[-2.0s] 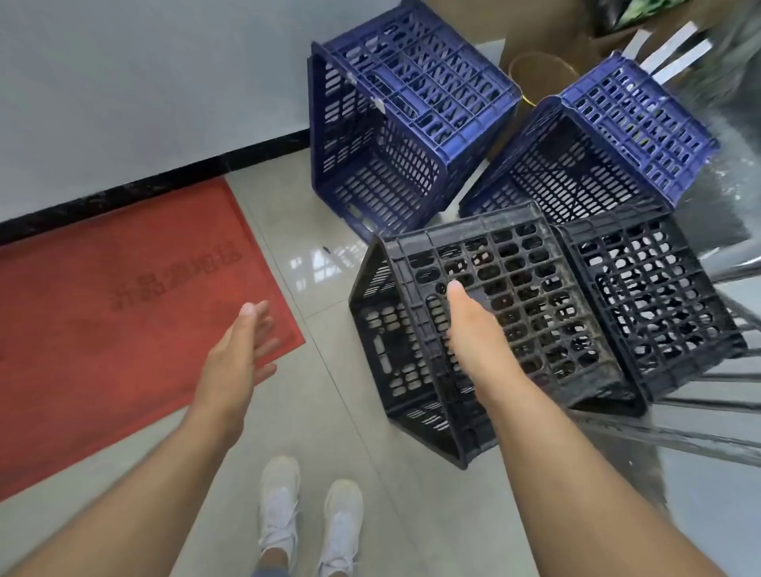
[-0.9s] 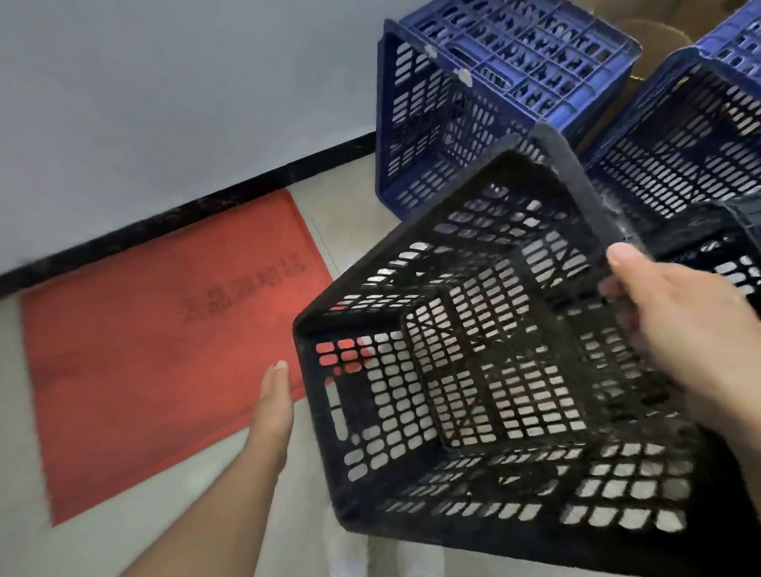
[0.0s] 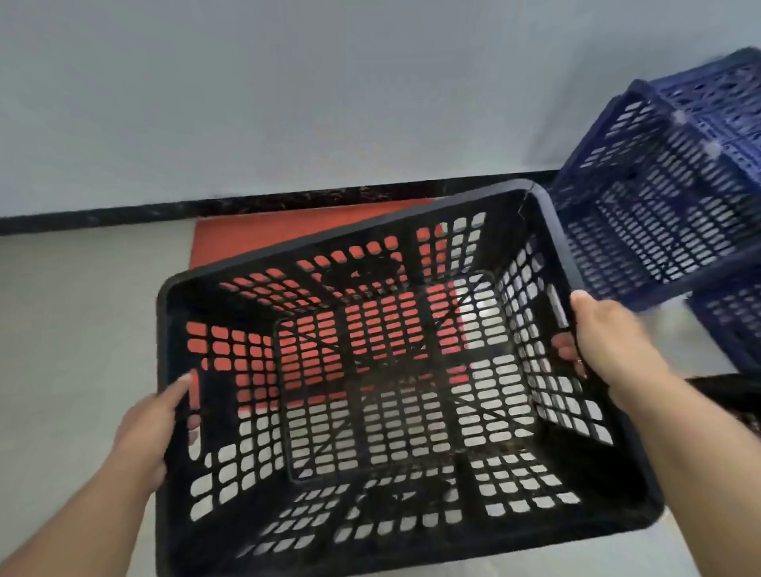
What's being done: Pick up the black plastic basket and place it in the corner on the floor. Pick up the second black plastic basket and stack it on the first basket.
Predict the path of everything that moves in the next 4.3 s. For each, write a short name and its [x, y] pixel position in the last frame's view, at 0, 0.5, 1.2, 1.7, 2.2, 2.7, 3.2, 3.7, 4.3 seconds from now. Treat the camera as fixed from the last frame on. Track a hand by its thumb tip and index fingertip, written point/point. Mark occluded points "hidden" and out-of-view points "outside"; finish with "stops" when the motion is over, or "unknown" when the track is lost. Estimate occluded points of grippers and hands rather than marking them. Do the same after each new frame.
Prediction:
black plastic basket: [392, 381] [216, 409] [79, 437] [73, 440] [66, 436] [51, 433] [14, 442] outside outside
left hand: [190, 377]/[201, 396] outside outside outside outside outside outside outside [34, 395]/[36, 386]
right hand: [571, 293]/[557, 325] [191, 281]/[196, 297] outside outside outside outside outside outside [197, 290]/[211, 288]

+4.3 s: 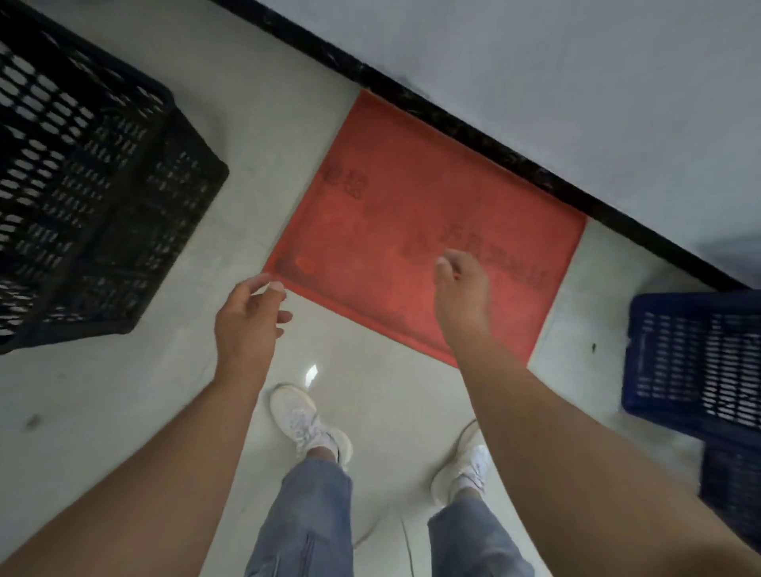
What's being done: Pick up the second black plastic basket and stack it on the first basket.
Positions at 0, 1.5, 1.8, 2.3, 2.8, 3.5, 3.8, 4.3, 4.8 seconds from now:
black plastic basket: hidden outside outside outside outside [663, 503] [580, 402] [495, 264] [473, 251]
left hand: [276, 284]/[274, 272] [750, 528]/[730, 507] [750, 552]/[732, 530] [722, 547]/[708, 528] [692, 532]/[669, 507] [532, 385]/[520, 392] [463, 289]/[449, 298] [400, 177]/[409, 191] [379, 184]/[380, 195]
right hand: [439, 262]/[437, 256] outside outside outside outside outside outside/[749, 477] [627, 302]/[611, 305] [593, 299]/[579, 296]

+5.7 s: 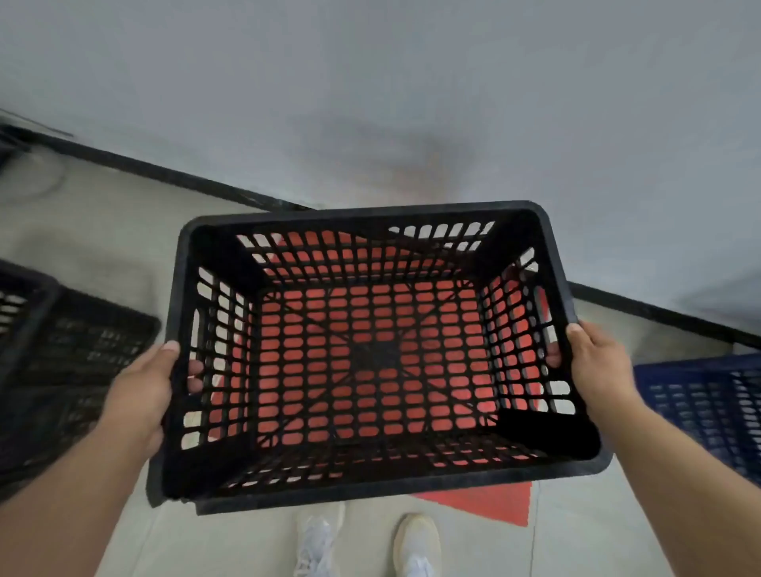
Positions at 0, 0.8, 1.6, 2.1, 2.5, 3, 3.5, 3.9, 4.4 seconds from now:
black plastic basket: [376, 355] outside outside outside outside outside outside outside outside
right hand: [574, 326]/[551, 331] outside outside outside outside outside outside outside outside

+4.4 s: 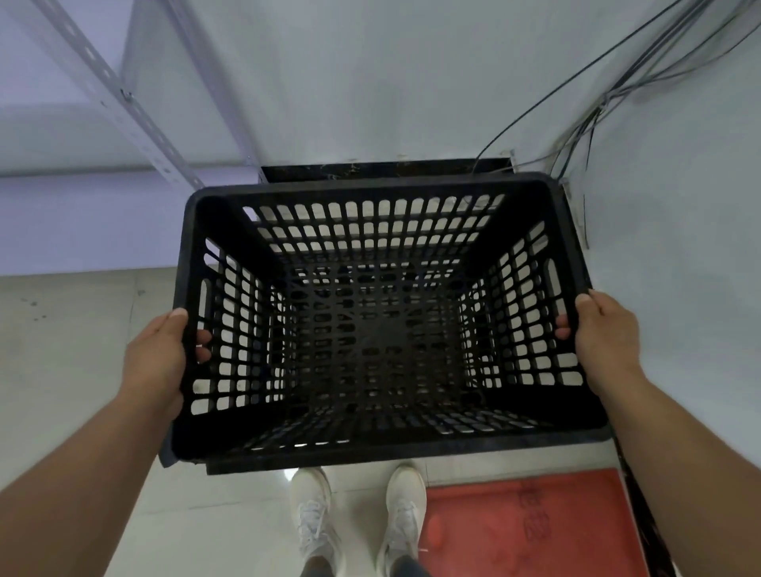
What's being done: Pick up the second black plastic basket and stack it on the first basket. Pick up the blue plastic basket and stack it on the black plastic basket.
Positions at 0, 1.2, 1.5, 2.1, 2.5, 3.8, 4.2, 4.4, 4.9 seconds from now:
left hand: [184, 310]/[203, 313] [185, 301]/[199, 310] [192, 304]/[185, 290] [108, 397]/[138, 355] outside unknown
right hand: [582, 297]/[560, 302] [580, 289]/[587, 281] [541, 285]/[566, 260] [515, 321]/[499, 302] outside unknown

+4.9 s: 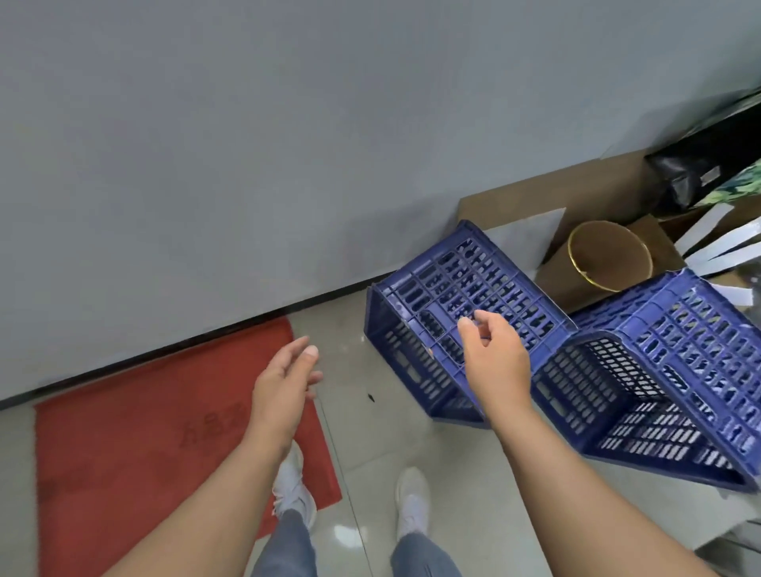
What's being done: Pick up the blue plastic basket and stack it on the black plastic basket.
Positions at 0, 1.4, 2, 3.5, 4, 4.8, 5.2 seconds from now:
blue plastic basket: [464, 324] [464, 319] [419, 347] [169, 442] [163, 452] [163, 448] [167, 447]
left hand: [310, 349]/[311, 334] [342, 383]/[343, 374] [302, 387]/[293, 391] [20, 481]/[32, 482] [23, 489]/[42, 483] stops
right hand: [465, 315]/[472, 308] [416, 332]/[432, 316] [435, 293]/[452, 313] [260, 383]/[259, 388] [252, 406]/[252, 413] [249, 409]/[253, 415] [255, 411]/[256, 414]

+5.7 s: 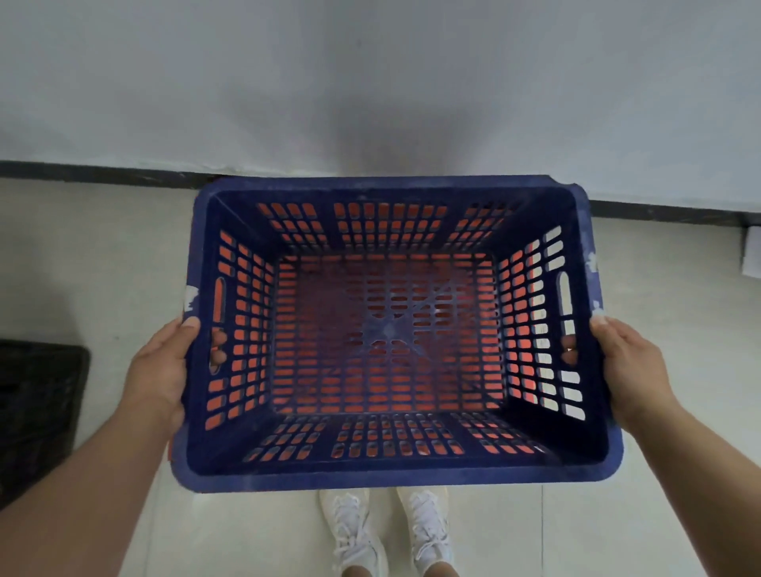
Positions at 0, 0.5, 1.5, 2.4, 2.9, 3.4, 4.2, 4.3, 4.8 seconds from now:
blue plastic basket: [390, 333] [184, 521] hidden hidden hidden hidden hidden hidden hidden
left hand: [195, 318]/[212, 316] outside unknown
right hand: [594, 312]/[569, 327] [726, 207]/[651, 266] unknown

